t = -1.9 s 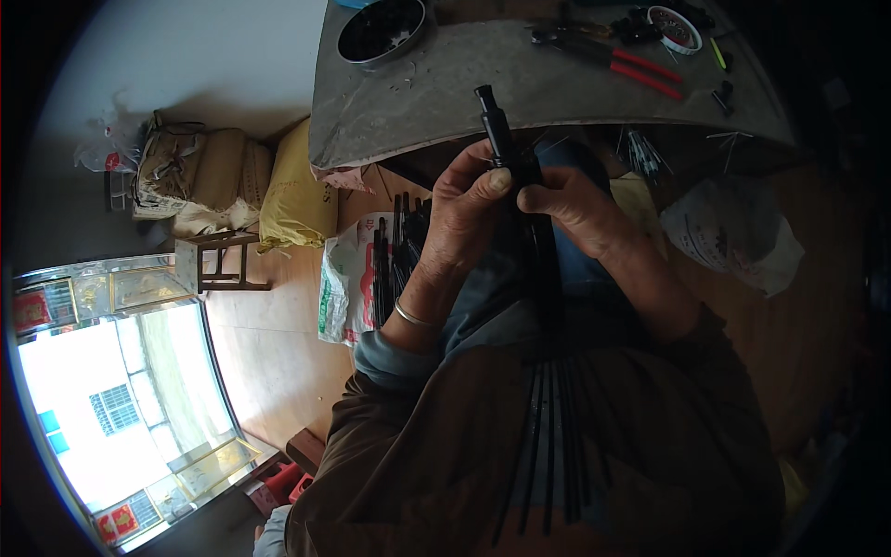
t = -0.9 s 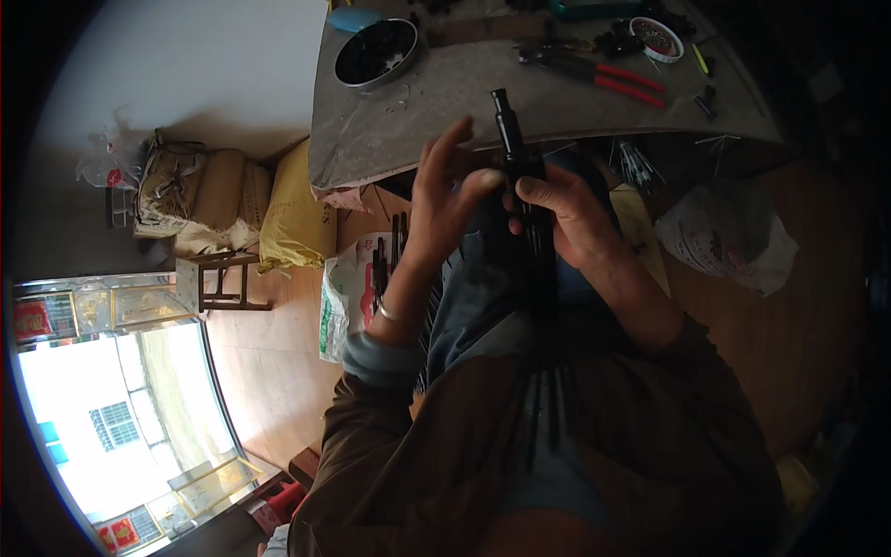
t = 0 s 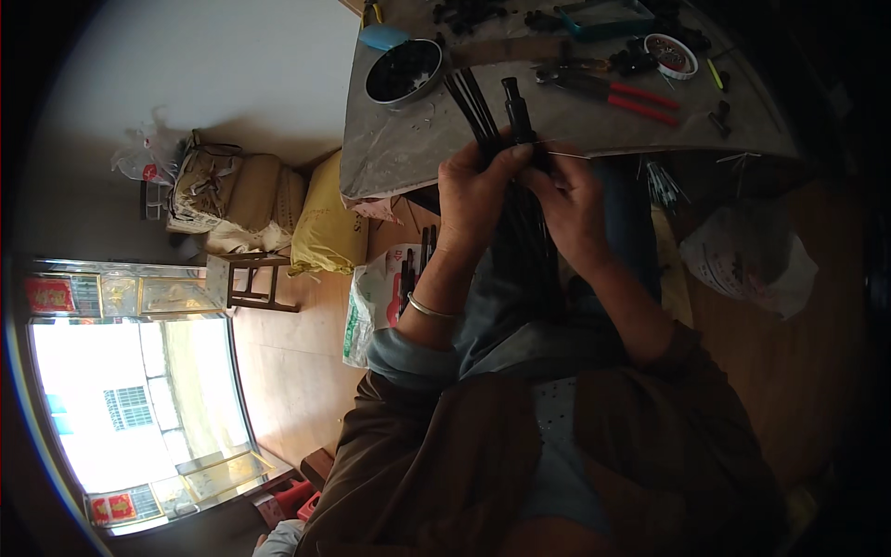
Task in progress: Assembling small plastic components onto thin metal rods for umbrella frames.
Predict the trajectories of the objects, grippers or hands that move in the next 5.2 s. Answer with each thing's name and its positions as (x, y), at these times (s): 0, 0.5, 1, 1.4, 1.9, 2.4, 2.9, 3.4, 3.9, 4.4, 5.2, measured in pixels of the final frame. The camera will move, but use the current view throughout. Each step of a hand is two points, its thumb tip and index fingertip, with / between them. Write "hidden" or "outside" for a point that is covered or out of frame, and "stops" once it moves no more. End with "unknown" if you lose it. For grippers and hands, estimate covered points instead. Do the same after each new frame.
black umbrella rib frame: (526, 209) (529, 216) (521, 219) (521, 219) (523, 221) (532, 225) (526, 213) (537, 215) (535, 218) (506, 202) (512, 206)
red-handled end-cutting pliers: (606, 92) (606, 92) (606, 92) (606, 92) (606, 92) (606, 92) (606, 92) (606, 92) (609, 92) (601, 165) (601, 238)
left hand: (523, 150)/(520, 132) (523, 165)/(516, 143) (518, 159)/(516, 151) (515, 162)/(522, 156) (514, 167)/(535, 161) (514, 163)/(553, 164) (496, 144)/(521, 142) (509, 144)/(533, 134) (518, 154)/(543, 150) (482, 141)/(514, 159) (488, 142)/(527, 165)
right hand: (522, 168)/(531, 142) (535, 176)/(531, 180) (517, 178)/(522, 188) (523, 182)/(536, 198) (527, 189)/(528, 188) (536, 194)/(523, 165) (527, 163)/(534, 148) (560, 142)/(555, 150) (616, 108)/(635, 103) (615, 190)/(631, 170) (613, 276)/(608, 260)

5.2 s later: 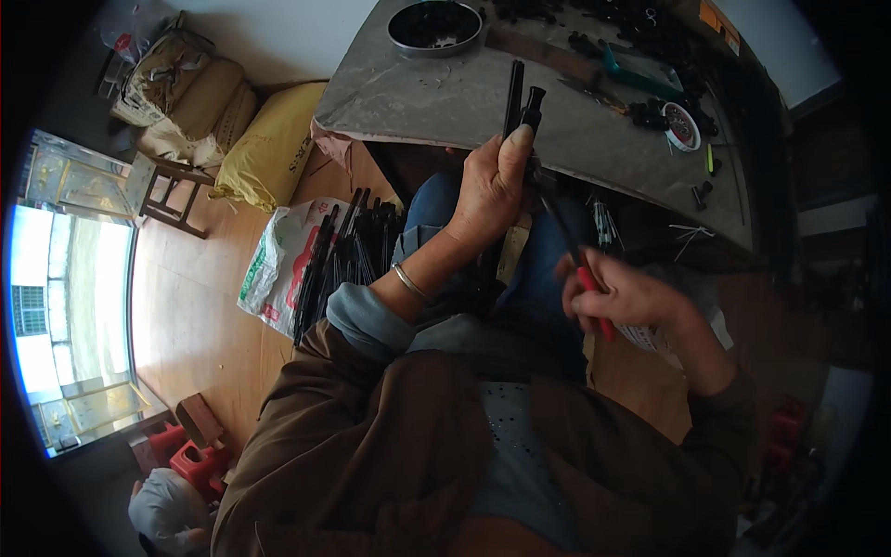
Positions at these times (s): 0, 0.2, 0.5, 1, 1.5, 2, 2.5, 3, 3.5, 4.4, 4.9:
black umbrella rib frame: (507, 195) (502, 205) (492, 197) (495, 200) (502, 207) (506, 205) (495, 202) (502, 207) (505, 208) (509, 213) (513, 212)
red-handled end-cutting pliers: (575, 255) (570, 253) (578, 229) (578, 245) (575, 259) (605, 247) (607, 221) (610, 211) (609, 222) (573, 257) (586, 267)
left hand: (518, 126)/(533, 163) (508, 123)/(533, 170) (500, 123)/(530, 169) (504, 132)/(530, 176) (510, 137)/(536, 187) (515, 134)/(538, 176) (507, 130)/(527, 156) (533, 139)/(529, 166) (536, 141)/(524, 168) (511, 136)/(537, 173) (538, 149)/(550, 187)
right hand: (575, 293)/(570, 277) (595, 270)/(582, 292) (591, 249)/(583, 242) (582, 279)/(571, 266) (569, 282)/(568, 309) (586, 275)/(598, 295) (619, 254)/(637, 226) (626, 237)/(640, 206) (615, 245)/(632, 221) (571, 328)/(562, 315) (587, 330)/(592, 320)

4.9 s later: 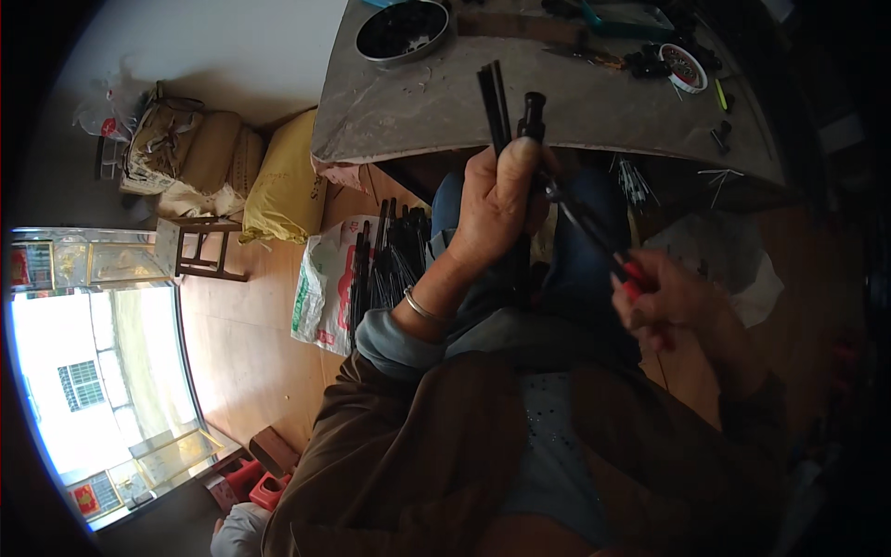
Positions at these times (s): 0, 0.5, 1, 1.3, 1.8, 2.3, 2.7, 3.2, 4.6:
black umbrella rib frame: (521, 209) (532, 212) (527, 212) (504, 207) (506, 205) (502, 206) (505, 181) (515, 173) (480, 200)
red-handled end-cutting pliers: (607, 251) (627, 253) (629, 246) (614, 209) (587, 238) (582, 239) (680, 154) (668, 55) (536, 117)
left hand: (528, 137)/(554, 172) (558, 143)/(570, 170) (535, 137)/(565, 177) (502, 125)/(543, 163) (495, 119)/(553, 165) (491, 117)/(549, 166) (489, 97)/(534, 136) (497, 95)/(533, 128) (438, 129)/(489, 128)
right hand: (623, 313)/(628, 300) (649, 294)/(636, 292) (655, 301)/(651, 295) (630, 237)/(624, 194) (602, 254)/(568, 249) (581, 258)/(577, 289) (669, 155)/(666, 138) (667, 63)/(674, 60) (494, 132)/(491, 154)

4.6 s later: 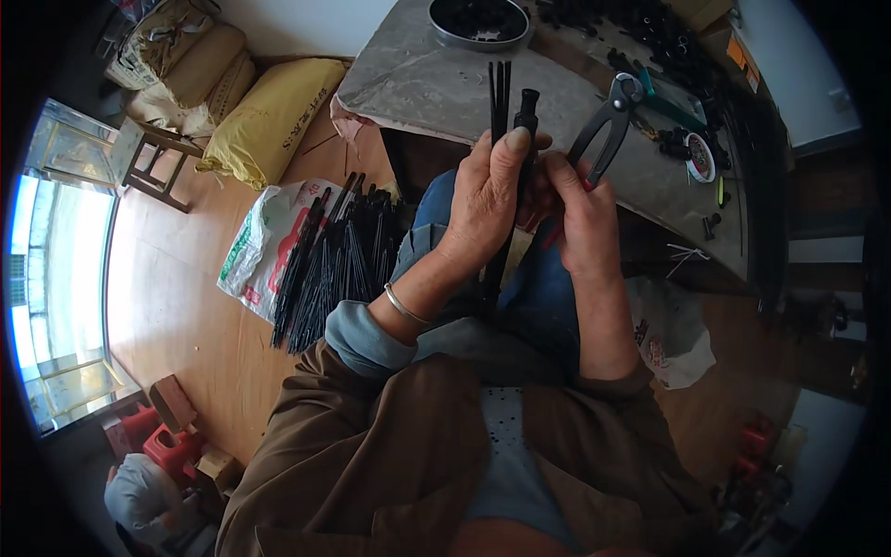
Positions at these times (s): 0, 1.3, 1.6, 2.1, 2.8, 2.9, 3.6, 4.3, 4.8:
black umbrella rib frame: (514, 209) (508, 205) (491, 203) (528, 216) (525, 213) (521, 215) (527, 208) (558, 223) (650, 242)
red-handled end-cutting pliers: (596, 156) (577, 156) (599, 222) (598, 268) (606, 269) (618, 270) (631, 180) (644, 168) (644, 168)
left hand: (512, 127)/(542, 145) (512, 124)/(551, 156) (495, 113)/(540, 160) (545, 126)/(575, 190) (539, 122)/(564, 187) (542, 123)/(567, 186) (571, 133)/(565, 145) (422, 123)/(458, 142) (665, 263)/(656, 221)
right hand: (553, 152)/(539, 170) (541, 147)/(535, 160) (586, 233)/(569, 234) (590, 271)/(562, 272) (590, 272)/(581, 275) (603, 270)/(591, 275) (619, 189)/(635, 177) (663, 276)/(633, 237) (583, 231)/(585, 220)

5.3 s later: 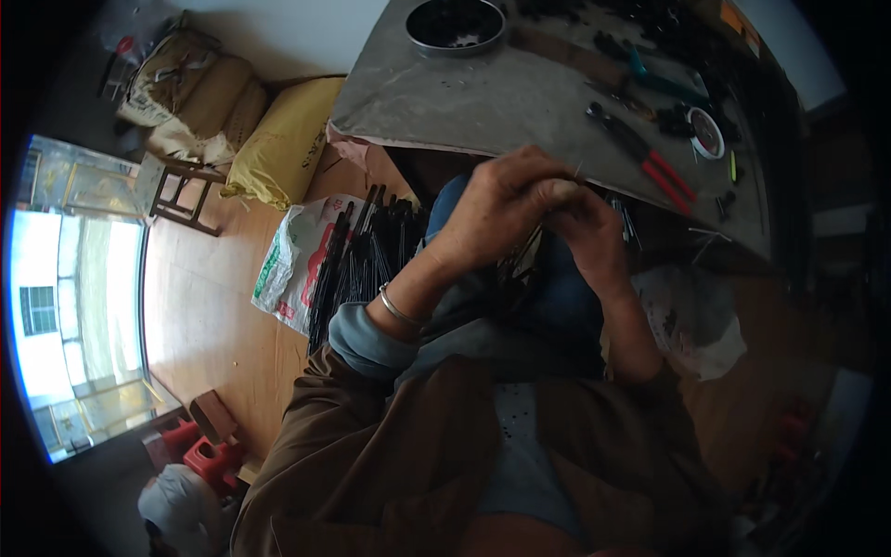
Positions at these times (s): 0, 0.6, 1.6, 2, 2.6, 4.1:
black umbrella rib frame: (526, 258) (515, 270) (528, 215) (539, 205) (536, 212) (523, 229)
left hand: (565, 188)/(571, 177) (584, 224)/(541, 248) (472, 43)/(460, 38) (475, 53)/(466, 53) (463, 39)/(463, 27) (517, 133)/(542, 140)
right hand: (545, 213)/(549, 207) (561, 260)/(560, 260) (544, 202)/(546, 195) (543, 202)/(544, 196) (538, 214)/(538, 204) (524, 200)/(523, 197)

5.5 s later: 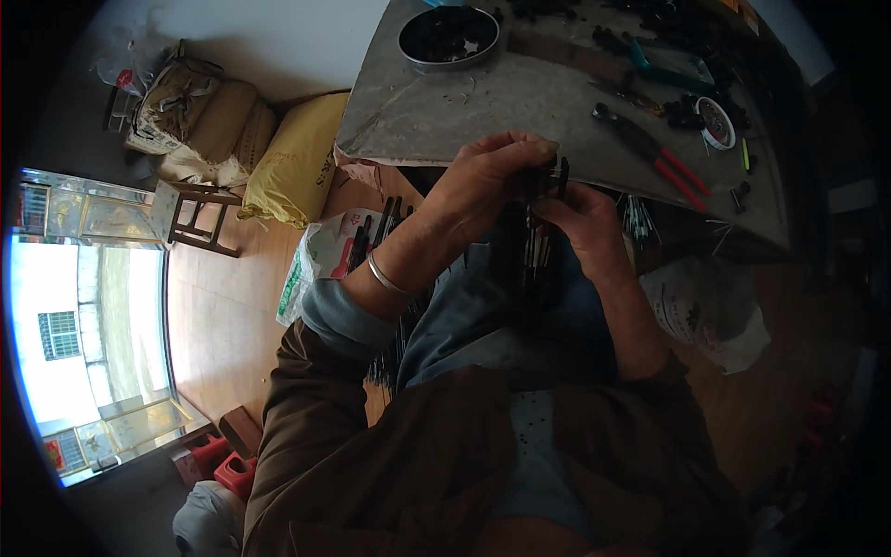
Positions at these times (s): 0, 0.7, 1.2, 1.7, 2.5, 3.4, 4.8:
black umbrella rib frame: (537, 234) (547, 235) (559, 235) (566, 246) (570, 294) (556, 252) (544, 251)
small black plastic notch cap: (540, 167) (550, 157) (562, 161) (572, 194) (588, 257) (559, 177) (538, 182)
left hand: (541, 142)/(545, 149) (550, 169)/(552, 143) (566, 179)/(569, 152) unknown
right hand: (537, 202)/(539, 203) (545, 191)/(542, 194) (563, 186)/(560, 199) (568, 206)/(574, 220) (569, 266)/(566, 250) (558, 212)/(574, 216) (549, 210)/(575, 175)

